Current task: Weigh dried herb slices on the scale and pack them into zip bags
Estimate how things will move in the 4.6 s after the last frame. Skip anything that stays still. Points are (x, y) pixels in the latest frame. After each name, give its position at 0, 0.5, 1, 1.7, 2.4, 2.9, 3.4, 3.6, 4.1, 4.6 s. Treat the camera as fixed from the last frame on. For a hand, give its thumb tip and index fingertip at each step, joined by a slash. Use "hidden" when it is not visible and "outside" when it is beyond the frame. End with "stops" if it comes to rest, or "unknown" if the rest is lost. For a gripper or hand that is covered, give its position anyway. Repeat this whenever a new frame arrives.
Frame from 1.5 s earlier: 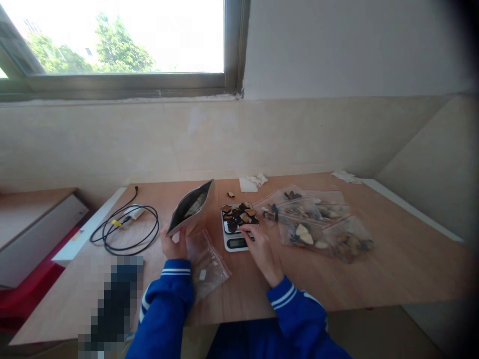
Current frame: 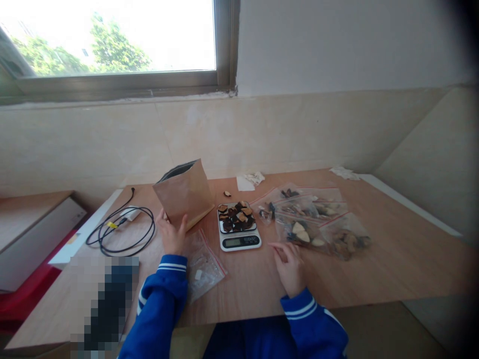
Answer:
clear zip bag with red seal: (204, 266) (207, 262) (203, 257) (205, 256) (210, 237) (202, 221) (201, 222) (201, 222) (201, 223) (203, 228)
bunch of dark dried herb slices: (236, 216) (236, 216) (236, 216) (236, 216) (236, 216) (236, 216) (234, 217) (234, 217) (233, 216) (220, 214)
left hand: (186, 217)/(165, 209) (203, 248)/(200, 240) (209, 252)/(209, 249) (209, 251)/(210, 240) (194, 233)/(196, 223) (193, 221)/(196, 214) unknown
right hand: (275, 249)/(270, 247) (279, 248)/(277, 239) (272, 250)/(265, 244) (252, 254)/(245, 250) (256, 232)/(249, 232) (249, 224)/(247, 209) (245, 222)/(240, 215) (244, 221)/(240, 215) (240, 206)/(239, 202) (214, 221)/(212, 209)

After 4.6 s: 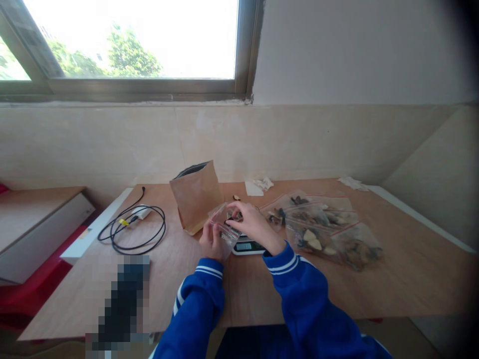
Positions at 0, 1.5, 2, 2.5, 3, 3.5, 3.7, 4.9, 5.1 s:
bunch of dark dried herb slices: (236, 215) (242, 219) (245, 218) (247, 217) (223, 219) (239, 215) (240, 215) (223, 201) (219, 202)
right hand: (229, 222)/(227, 210) (237, 228)/(243, 219) (248, 226)/(245, 225) (252, 213)/(252, 212) (229, 216)/(226, 212) (241, 209)/(234, 199) (231, 221)/(229, 207) (219, 201)/(212, 197) (216, 201)/(210, 197)

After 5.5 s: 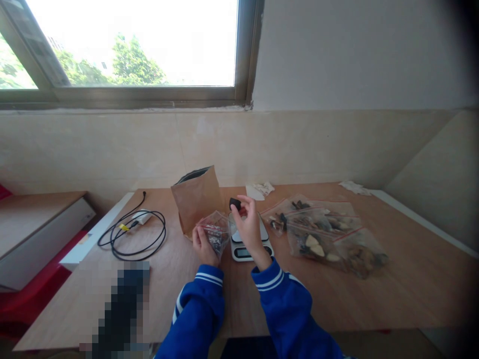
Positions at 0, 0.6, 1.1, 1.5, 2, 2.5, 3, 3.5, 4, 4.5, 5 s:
clear zip bag with red seal: (215, 233) (215, 233) (215, 234) (224, 237) (242, 243) (251, 252) (258, 254) (253, 256) (255, 258) (256, 262) (257, 264)
bunch of dark dried herb slices: (216, 241) (215, 240) (215, 241) (224, 244) (246, 251) (255, 261) (260, 258) (252, 260) (254, 261) (255, 265) (254, 267)
left hand: (200, 228)/(203, 222) (200, 227)/(204, 222) (200, 227)/(204, 222) (209, 239)/(211, 224) (216, 243)/(213, 231) (227, 249)/(224, 246) (241, 253)/(241, 249) (224, 245)/(227, 250) (232, 249)/(230, 246) stops
right hand: (230, 208)/(231, 198) (255, 212)/(250, 211) (241, 217)/(234, 211) (229, 242)/(235, 227) (262, 240)/(256, 231) (284, 239)/(271, 237) (282, 245)/(271, 240) (284, 247)/(272, 243) (282, 245)/(274, 242) (285, 249)/(280, 249) (289, 252)/(283, 250)

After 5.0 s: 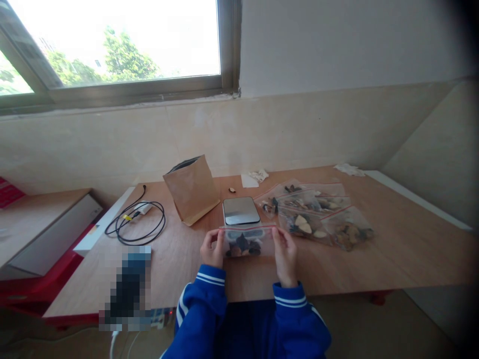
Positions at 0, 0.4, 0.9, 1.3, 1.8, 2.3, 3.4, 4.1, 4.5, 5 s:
left hand: (223, 232)/(223, 231) (223, 233)/(224, 232) (226, 234)/(223, 233) (226, 234)/(224, 234) (229, 235)/(227, 234) (229, 236)/(228, 236) (231, 236)/(230, 236) (235, 239)/(234, 239) (235, 240)/(235, 239) (238, 241)/(238, 241)
right hand: (275, 230)/(271, 229) (276, 231)/(273, 231) (268, 233)/(268, 231) (270, 233)/(270, 231) (267, 234)/(264, 233) (267, 235)/(265, 234) (263, 236)/(262, 233) (256, 239)/(254, 233) (257, 239)/(256, 234) (252, 240)/(248, 236)

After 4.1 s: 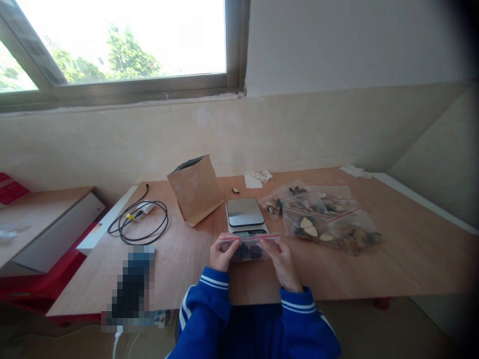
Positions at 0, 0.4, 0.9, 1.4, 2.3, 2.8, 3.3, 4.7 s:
clear zip bag with red seal: (249, 248) (249, 249) (249, 250) (249, 251) (246, 249) (247, 248) (305, 232) (299, 237)
bunch of dark dried herb slices: (247, 251) (247, 251) (248, 252) (248, 254) (246, 254) (244, 253) (305, 238) (295, 239)
left hand: (239, 241)/(239, 240) (240, 241)/(240, 241) (242, 243)/(242, 243) (244, 244)/(244, 242) (243, 244)/(243, 244) (229, 234)/(238, 241) (220, 231)/(234, 238) (194, 212)/(184, 203)
right hand: (261, 242)/(258, 235) (262, 241)/(260, 236) (256, 243)/(253, 238) (253, 245)/(250, 239) (250, 242)/(250, 247) (268, 236)/(249, 237) (329, 205)/(338, 207) (302, 240)/(306, 228)

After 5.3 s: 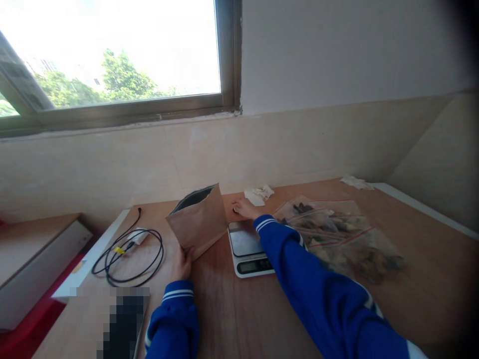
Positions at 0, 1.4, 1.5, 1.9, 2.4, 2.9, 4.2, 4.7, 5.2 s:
clear zip bag with red seal: hidden (314, 272) (314, 272) (314, 272) (321, 278) (322, 279) (227, 296) (254, 294) (239, 259)
bunch of dark dried herb slices: hidden (312, 279) (312, 279) (312, 279) (319, 283) (320, 283) (223, 300) (257, 297) (236, 277)
left hand: (193, 246)/(186, 235) (196, 248)/(188, 237) (197, 248)/(189, 238) (191, 246)/(187, 243) (189, 252)/(178, 240) (196, 283)/(186, 267) (241, 306)/(245, 300) (217, 293)/(230, 312) (215, 256)/(234, 252)
right hand: (236, 206)/(231, 206) (304, 244)/(299, 232) (322, 258)/(314, 243) (324, 261)/(316, 245) (325, 263)/(323, 255) (327, 262)/(325, 257) (242, 318)/(242, 322) (285, 289)/(287, 290) (262, 274)/(263, 260)

